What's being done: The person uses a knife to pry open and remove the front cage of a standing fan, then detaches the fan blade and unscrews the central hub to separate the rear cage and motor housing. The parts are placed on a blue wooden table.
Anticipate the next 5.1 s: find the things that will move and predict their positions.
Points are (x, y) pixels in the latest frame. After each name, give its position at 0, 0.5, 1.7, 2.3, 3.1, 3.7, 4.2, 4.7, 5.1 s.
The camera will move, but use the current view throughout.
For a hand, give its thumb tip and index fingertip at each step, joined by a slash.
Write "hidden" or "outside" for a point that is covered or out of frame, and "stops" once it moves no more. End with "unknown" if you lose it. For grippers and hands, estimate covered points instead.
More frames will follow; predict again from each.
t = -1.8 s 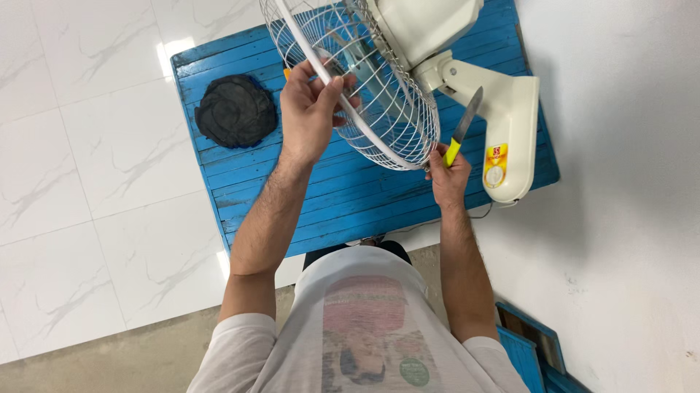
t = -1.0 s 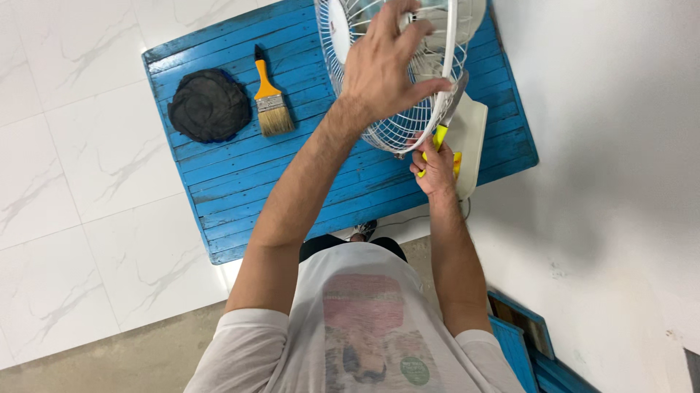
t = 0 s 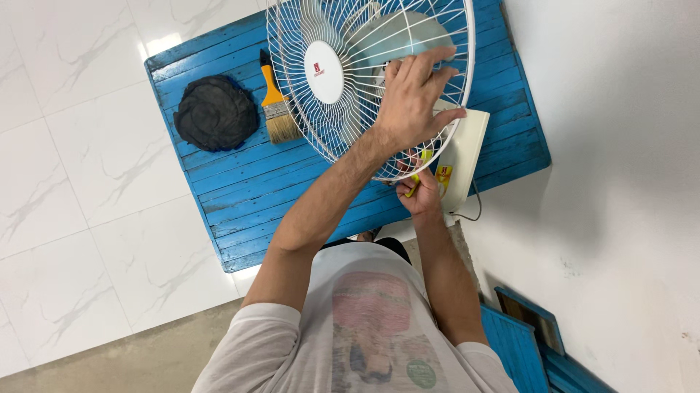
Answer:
cream electric fan with blue blades: (405, 82) (397, 67) (378, 55) (380, 76) (388, 83) stops
white wire front fan cage: (355, 74) (342, 74) (358, 58) (358, 71) (371, 75) stops
yellow-handled knife: (427, 156) (438, 142) (435, 159) (414, 180) (404, 175) (404, 171) (404, 183) (405, 182) (409, 181)
left hand: (463, 117)/(451, 73) (427, 138)/(406, 95) (418, 62)/(423, 22) (348, 126)/(321, 100) (331, 142)/(321, 144) (333, 145)/(326, 147) stops
right hand: (422, 162)/(412, 154) (419, 161)/(419, 152) (435, 169)/(429, 164) (429, 189)/(431, 183) (420, 175)/(434, 188) (413, 183)/(420, 170) (426, 196)/(425, 179) (413, 195)/(424, 185) (426, 186)/(435, 192)

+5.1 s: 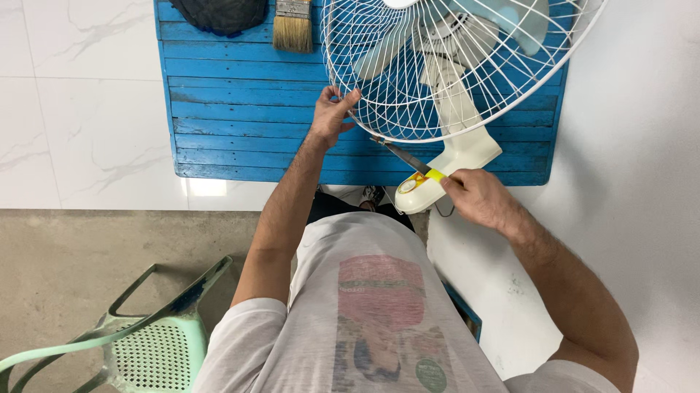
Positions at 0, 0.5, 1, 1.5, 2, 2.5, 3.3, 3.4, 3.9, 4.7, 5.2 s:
right hand: (443, 183)/(447, 191) (446, 188)/(444, 172) (438, 181)/(442, 175) (439, 186)/(456, 190) (441, 175)/(452, 189) (439, 181)/(451, 170) (444, 178)/(454, 167) (440, 186)/(447, 178) (443, 173)/(448, 163) (446, 166)/(446, 172) (436, 178)/(460, 179)

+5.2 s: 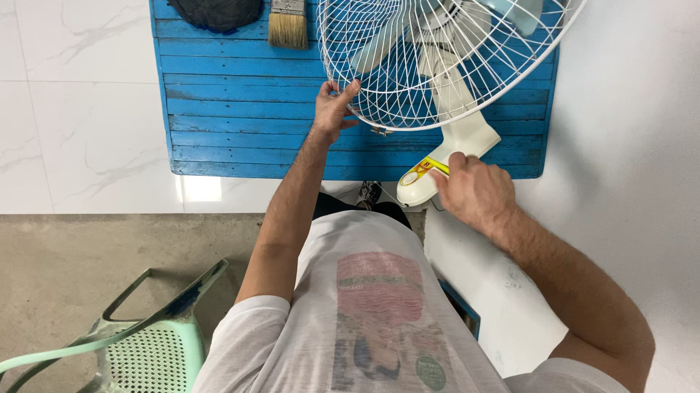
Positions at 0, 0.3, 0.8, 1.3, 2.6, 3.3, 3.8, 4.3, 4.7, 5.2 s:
left hand: (356, 83)/(343, 87) (356, 82)/(343, 87) (354, 82)/(342, 86) (355, 82)/(343, 85) (450, 112)/(437, 35) (452, 108)/(440, 28) stops
right hand: (437, 175)/(461, 176) (439, 169)/(450, 166) (444, 175)/(469, 173) (434, 181)/(442, 159) (441, 177)/(443, 160) (440, 171)/(443, 177) (443, 174)/(447, 187) (449, 174)/(440, 155) (435, 173)/(448, 162) (439, 175)/(456, 187)

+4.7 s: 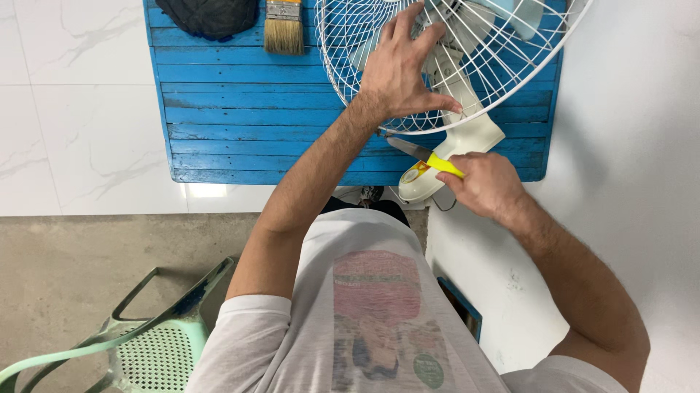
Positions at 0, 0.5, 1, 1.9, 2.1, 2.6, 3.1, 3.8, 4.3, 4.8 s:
left hand: (454, 109)/(442, 29) (451, 106)/(441, 30) (456, 106)/(443, 26) (453, 104)/(440, 23) (453, 104)/(441, 23) (450, 101)/(437, 21) (450, 100)/(440, 11) (453, 101)/(440, 15) stops
right hand: (435, 175)/(449, 163) (440, 176)/(458, 188) (440, 169)/(454, 183) (446, 174)/(465, 183) (438, 176)/(451, 167) (436, 166)/(454, 176) (441, 179)/(447, 169) (432, 174)/(433, 164) (427, 171)/(447, 178) (438, 181)/(443, 178)

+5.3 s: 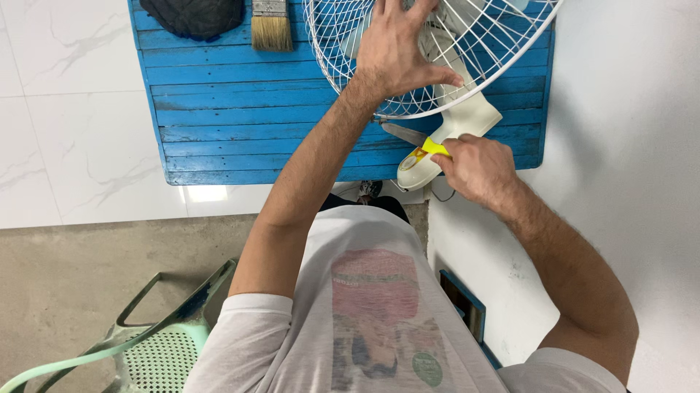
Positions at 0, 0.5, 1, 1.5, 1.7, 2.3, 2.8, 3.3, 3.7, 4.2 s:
cream electric fan with blue blades: (444, 27) (444, 28) (443, 30) (443, 31) (440, 33) (440, 34) (444, 32) (461, 1) outside outside
white wire front fan cage: (416, 23) (416, 23) (415, 23) (415, 23) (418, 23) (418, 25) (419, 26) (405, 16) (392, 10) outside
yellow-handled knife: (427, 143) (426, 144) (425, 147) (428, 146) (430, 143) (425, 148) (426, 151) (512, 106) (508, 64) (549, 65)
left hand: (453, 82)/outside (452, 81)/outside (452, 82)/outside (398, 109)/(395, 20) (400, 109)/(397, 21) (400, 109)/(397, 23) (399, 110)/(397, 23) (394, 79)/(372, 11) (393, 59)/outside (413, 48)/outside
right hand: (436, 161)/(450, 158) (437, 153)/(456, 163) (447, 165)/(443, 147) (440, 152)/(440, 159) (442, 151)/(459, 165) (434, 165)/(458, 176) (433, 170)/(449, 155) (524, 119)/(520, 119) (506, 78)/(513, 82) (506, 52)/(507, 32)

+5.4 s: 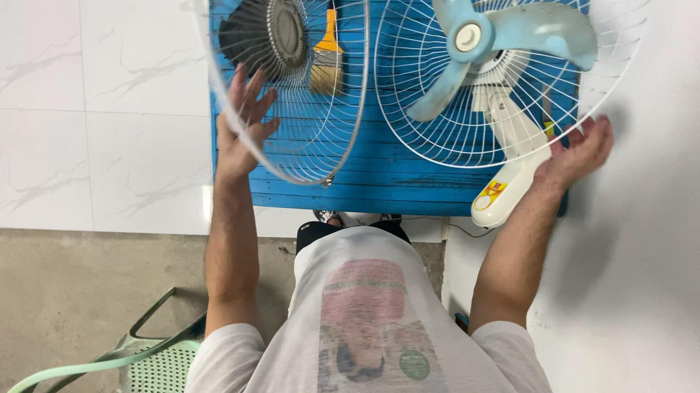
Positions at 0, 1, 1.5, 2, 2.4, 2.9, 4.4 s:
cream electric fan with blue blades: (492, 71) (462, 79) (462, 79) (462, 79) (462, 79) (462, 79) (473, 51)
white wire front fan cage: (284, 66) (197, 141) (226, 97) (255, 59) (264, 63) (261, 53) (220, 47)
orange-handled paintbrush: (327, 52) (327, 52) (366, 75) (382, 130) (374, 125) (373, 151) (335, 158)
left hand: (268, 128)/(242, 65) (225, 233)/(193, 199) (235, 188)/(210, 147) (253, 144)/(232, 104) (253, 141)/(247, 128) (225, 168)/(248, 154) (428, 62)/(412, 49)
right hand: (602, 125)/(603, 118) (377, 92)/(405, 79) (388, 120)/(410, 103) (391, 174)/(404, 156) (354, 157)/(371, 130) (357, 177)/(375, 151) (417, 97)/(417, 110)

